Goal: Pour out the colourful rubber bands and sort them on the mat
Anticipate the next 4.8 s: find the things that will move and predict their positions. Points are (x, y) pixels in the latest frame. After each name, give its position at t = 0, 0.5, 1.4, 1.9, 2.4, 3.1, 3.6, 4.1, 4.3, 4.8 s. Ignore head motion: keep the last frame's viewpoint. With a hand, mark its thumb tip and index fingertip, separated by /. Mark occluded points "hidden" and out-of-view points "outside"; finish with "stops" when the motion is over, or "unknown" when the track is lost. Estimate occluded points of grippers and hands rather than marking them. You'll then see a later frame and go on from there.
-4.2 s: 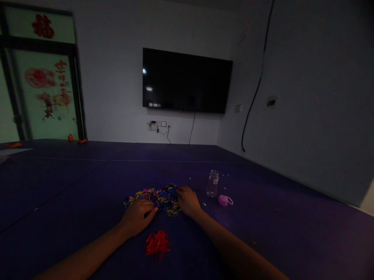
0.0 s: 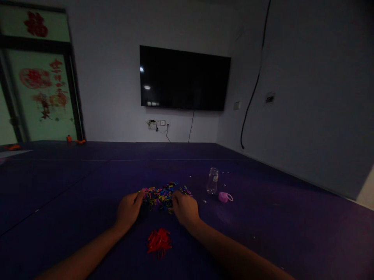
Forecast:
left hand: (145, 190)/(139, 208) (147, 192)/(147, 208) (151, 199)/(152, 193) (153, 204)/(159, 200) (155, 203)/(158, 191) (156, 207)/(160, 197) (153, 204)/(155, 207) (152, 204)/(156, 206) (152, 203)/(157, 207) (149, 197)/(152, 201)
right hand: (175, 199)/(172, 200) (172, 198)/(166, 196) (167, 204)/(160, 202) (164, 206)/(162, 208) (166, 204)/(164, 207) (167, 202)/(164, 199) (165, 207)/(157, 204) (166, 206)/(162, 206) (166, 205)/(164, 207) (168, 201)/(166, 205)

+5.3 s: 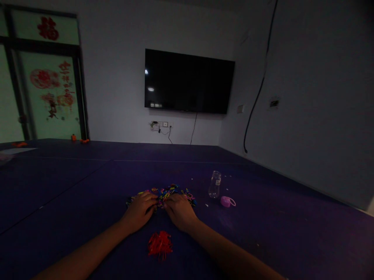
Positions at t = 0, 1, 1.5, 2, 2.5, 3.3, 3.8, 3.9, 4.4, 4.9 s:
right hand: (165, 206)/(164, 208) (167, 204)/(163, 208) (169, 199)/(163, 202) (167, 205)/(163, 208) (168, 201)/(163, 203) (169, 198)/(163, 202) (162, 213)/(155, 206) (161, 214)/(154, 206) (160, 217)/(153, 210) (160, 218)/(153, 210)

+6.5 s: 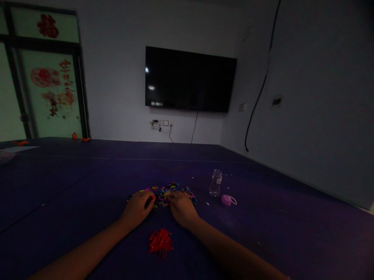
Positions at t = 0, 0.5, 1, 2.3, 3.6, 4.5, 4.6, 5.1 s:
right hand: (172, 203)/(166, 204) (173, 205)/(165, 205) (172, 203)/(167, 205) (163, 211)/(152, 211) (164, 209)/(158, 204) (167, 206)/(162, 209) (167, 205)/(162, 208) (164, 207)/(156, 207)

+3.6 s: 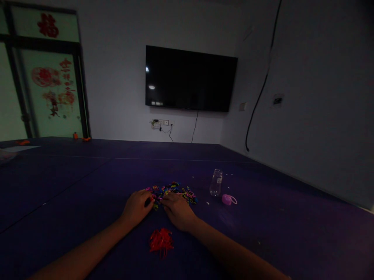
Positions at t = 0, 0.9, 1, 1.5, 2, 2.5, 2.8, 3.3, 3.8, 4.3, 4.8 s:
right hand: (165, 208)/(158, 203) (167, 205)/(162, 208) (167, 205)/(162, 208) (164, 207)/(157, 206) (165, 209)/(158, 207) (166, 208)/(162, 209) (165, 208)/(162, 211) (165, 207)/(159, 207) (163, 211)/(154, 209) (163, 210)/(158, 212) (164, 210)/(158, 211)

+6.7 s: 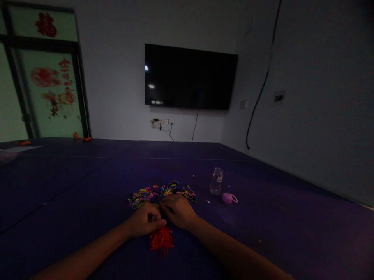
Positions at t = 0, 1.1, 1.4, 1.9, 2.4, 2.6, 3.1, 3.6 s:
left hand: (168, 224)/(157, 230) (159, 197)/(156, 208) (153, 201)/(158, 203) (153, 201)/(157, 202) (156, 203)/(162, 201) stops
right hand: (163, 208)/(160, 212) (164, 206)/(161, 210) (170, 201)/(165, 203) (167, 210)/(157, 210) (168, 212)/(158, 212) (169, 210)/(161, 210) (173, 203)/(166, 202) (172, 204)/(164, 202)

